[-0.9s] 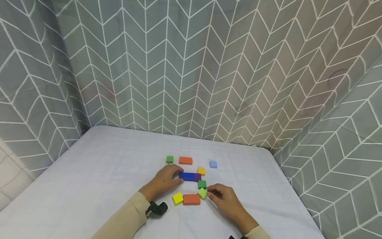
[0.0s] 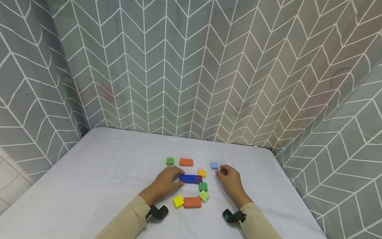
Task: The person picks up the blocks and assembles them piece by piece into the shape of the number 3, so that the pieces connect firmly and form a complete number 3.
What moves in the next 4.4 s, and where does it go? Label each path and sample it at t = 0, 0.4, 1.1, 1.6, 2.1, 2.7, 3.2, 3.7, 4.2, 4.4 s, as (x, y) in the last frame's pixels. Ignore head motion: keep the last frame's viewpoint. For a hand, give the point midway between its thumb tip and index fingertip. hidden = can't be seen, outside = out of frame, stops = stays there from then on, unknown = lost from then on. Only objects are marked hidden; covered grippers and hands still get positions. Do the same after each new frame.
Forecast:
light blue square block: (214, 166) (213, 166) (206, 165) (203, 165) stops
right hand: (217, 171) (215, 168) (205, 167) (203, 166) stops

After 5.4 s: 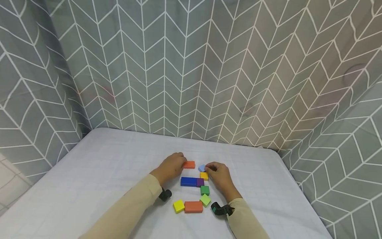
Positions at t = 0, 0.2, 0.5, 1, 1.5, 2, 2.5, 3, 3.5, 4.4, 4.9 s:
green square block: hidden hidden hidden hidden hidden (172, 162) (172, 163) (173, 163) (176, 163) (180, 163) (181, 163)
left hand: (184, 167) (185, 168) (186, 167) (188, 166) (187, 165) (170, 162) (168, 165) (169, 165) (172, 165) (178, 166) (178, 165)

